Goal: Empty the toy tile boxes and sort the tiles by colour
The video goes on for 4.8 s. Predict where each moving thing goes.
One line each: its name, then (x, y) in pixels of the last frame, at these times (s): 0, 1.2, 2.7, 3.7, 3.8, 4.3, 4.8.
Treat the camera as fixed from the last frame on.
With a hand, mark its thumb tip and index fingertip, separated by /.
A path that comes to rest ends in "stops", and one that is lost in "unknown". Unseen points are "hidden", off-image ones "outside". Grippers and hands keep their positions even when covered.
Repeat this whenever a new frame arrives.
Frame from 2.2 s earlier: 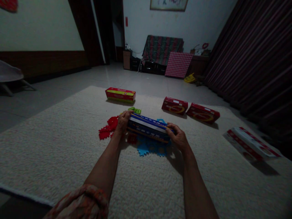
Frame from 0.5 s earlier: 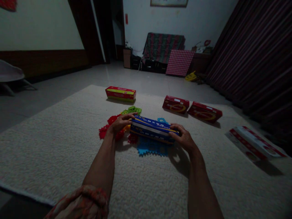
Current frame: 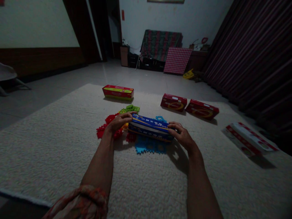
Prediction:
long blue cardboard box: (151, 128) (151, 126) (146, 95) stops
left hand: (132, 120)/(131, 121) (136, 122)/(139, 119) (117, 99)/(117, 98) (119, 95)/(121, 93) (119, 94)/(120, 92) (115, 94)/(116, 94) (115, 94)/(117, 95)
right hand: (168, 130)/(167, 128) (164, 137)/(160, 124) (151, 98)/(149, 93) (132, 97)/(127, 93) (132, 96)/(128, 92) (129, 96)/(127, 96) (136, 99)/(134, 100)

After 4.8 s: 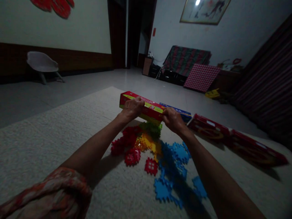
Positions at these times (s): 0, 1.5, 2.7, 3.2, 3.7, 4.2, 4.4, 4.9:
red and lime-green cardboard box: (143, 108) (182, 157) (187, 161) (189, 167) (187, 157) (184, 153) (181, 155) (178, 160)
left hand: (142, 106)/(142, 107) (153, 144)/(159, 132) (156, 146)/(161, 143) (160, 143)/(164, 138) (161, 116)/(157, 112) (157, 112)/(158, 110) (158, 123)/(162, 122) (151, 127)/(153, 127)
right hand: (165, 117)/(162, 117) (196, 169)/(193, 157) (196, 172)/(191, 157) (202, 162)/(192, 152) (229, 143)/(223, 138) (200, 149)/(197, 139) (196, 151)/(193, 142) (203, 161)/(202, 156)

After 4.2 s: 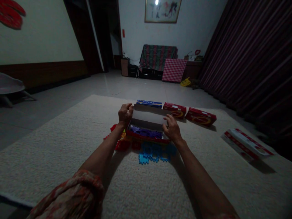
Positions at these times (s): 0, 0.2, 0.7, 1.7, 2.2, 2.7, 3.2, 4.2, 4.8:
red and lime-green cardboard box: (148, 127) (148, 129) (147, 132) (148, 136) (148, 131) (147, 126) (147, 124) (145, 115) (153, 126)
bunch of purple toy tiles: (146, 132) (146, 133) (147, 134) (148, 136) (147, 134) (145, 130) (146, 128) (143, 138) (137, 160)
left hand: (131, 106)/(133, 105) (135, 115)/(138, 113) (131, 119)/(133, 119) (130, 123)/(133, 121) (128, 121)/(130, 118) (129, 120)/(128, 116) (125, 118)/(127, 114) (121, 112)/(123, 109) (133, 119)/(132, 108)
right hand: (164, 124)/(162, 119) (163, 126)/(161, 121) (167, 131)/(167, 129) (169, 136)/(168, 133) (170, 129)/(169, 126) (168, 127)/(166, 124) (169, 126)/(165, 124) (166, 124)/(164, 121) (176, 125)/(178, 120)

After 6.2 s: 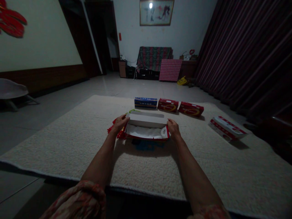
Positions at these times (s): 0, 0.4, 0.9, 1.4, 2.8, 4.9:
left hand: (129, 117)/(129, 115) (128, 119)/(129, 112) (129, 119)/(129, 119) (128, 119)/(130, 117) (133, 124)/(132, 113) unknown
right hand: (167, 121)/(165, 118) (166, 122)/(166, 117) (169, 130)/(166, 117) (163, 132)/(161, 125) (163, 129)/(162, 123) unknown

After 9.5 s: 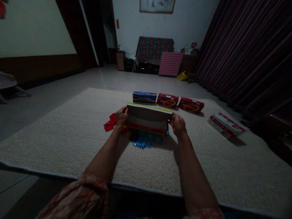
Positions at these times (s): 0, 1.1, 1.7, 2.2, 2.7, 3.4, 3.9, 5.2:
left hand: (129, 109)/(130, 107) (127, 111)/(129, 110) (126, 113)/(128, 112) (128, 116)/(130, 112) (129, 118)/(131, 111) (128, 117)/(129, 113) (128, 117)/(130, 113) (134, 118)/(138, 106)

